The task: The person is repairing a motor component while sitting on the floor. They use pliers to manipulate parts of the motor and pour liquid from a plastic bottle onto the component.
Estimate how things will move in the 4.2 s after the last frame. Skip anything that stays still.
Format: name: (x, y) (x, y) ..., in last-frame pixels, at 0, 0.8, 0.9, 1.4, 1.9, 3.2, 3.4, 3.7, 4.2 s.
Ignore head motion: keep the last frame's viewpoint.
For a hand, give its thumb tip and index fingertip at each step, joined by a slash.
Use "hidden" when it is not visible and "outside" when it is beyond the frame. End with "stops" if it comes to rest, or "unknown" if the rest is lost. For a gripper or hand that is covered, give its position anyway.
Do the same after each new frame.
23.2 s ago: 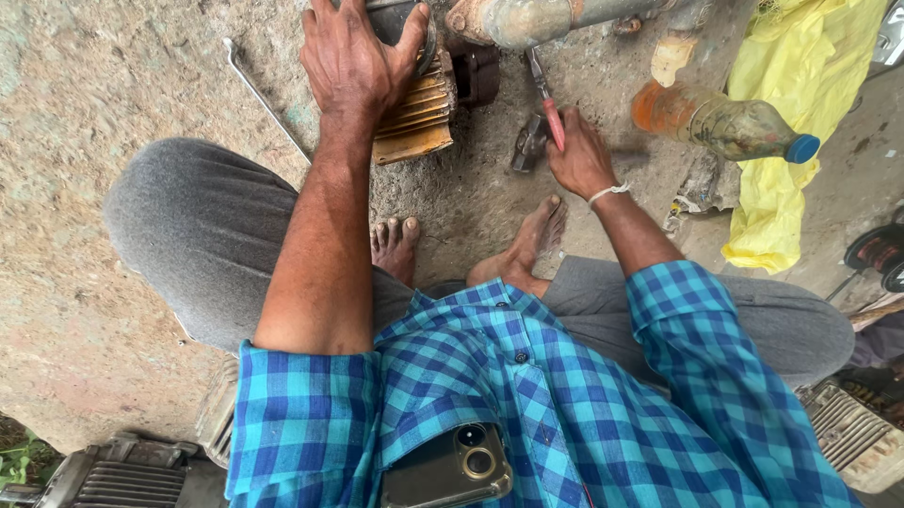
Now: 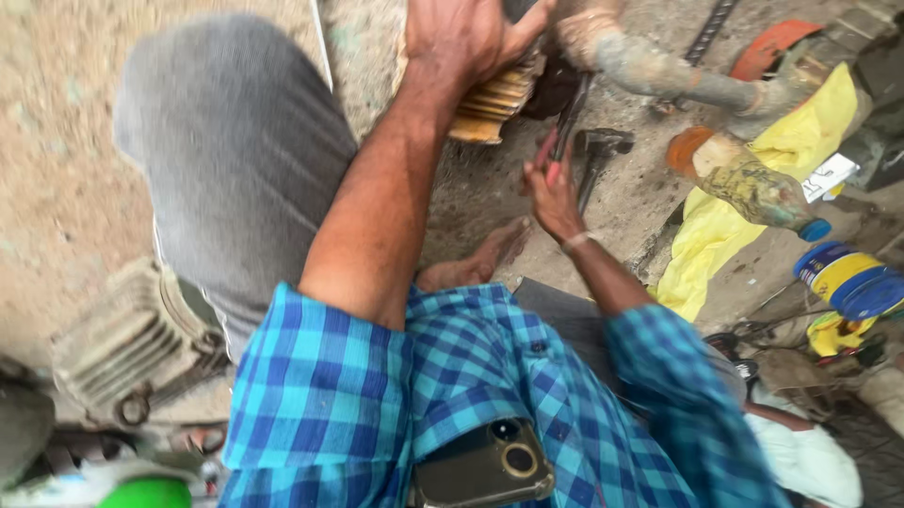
red-handled pliers: (559, 135) (547, 140) (560, 148) (545, 134) (579, 139) (590, 129) (603, 127) (600, 122) (548, 146)
left hand: (548, 11)/(488, 7) (530, 12)/outside (522, 13)/outside (529, 15)/outside outside outside outside outside (517, 0)/outside
right hand: (529, 163)/(575, 138) (521, 168)/(547, 124) (556, 179)/(557, 145) (529, 158)/(557, 132) (575, 164)/(560, 162) (574, 159)/(564, 145) (596, 147)/(588, 162) (588, 153)/(587, 179) (523, 166)/(521, 172)

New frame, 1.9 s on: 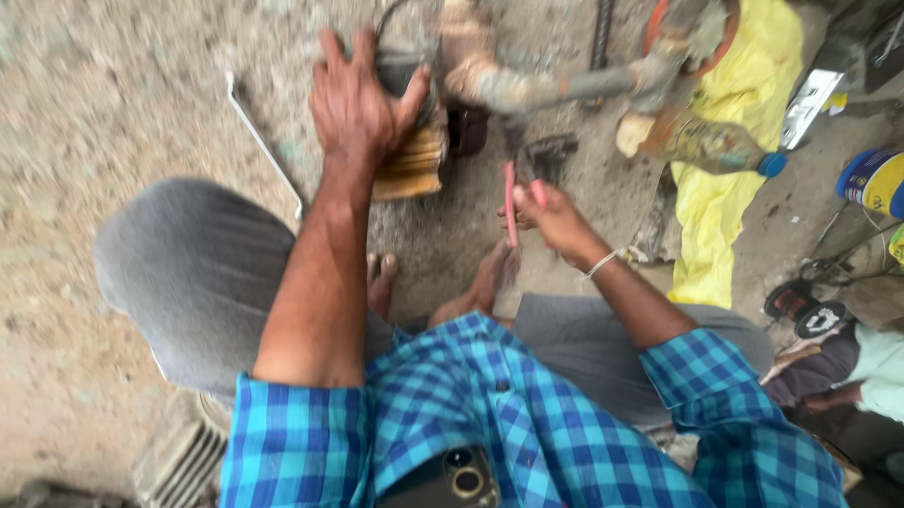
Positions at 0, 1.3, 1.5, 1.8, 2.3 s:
red-handled pliers: (517, 172) (515, 163) (521, 159) (524, 154) (497, 183)
left hand: (425, 78)/(368, 38) (414, 77)/(364, 49) (415, 80)/(361, 43) (417, 80)/(361, 39) (417, 82)/(368, 59)
right hand: (517, 195)/(510, 195) (504, 192)/(500, 181) (518, 178)/(521, 191) (521, 183)/(531, 205) (479, 207)/(482, 212)

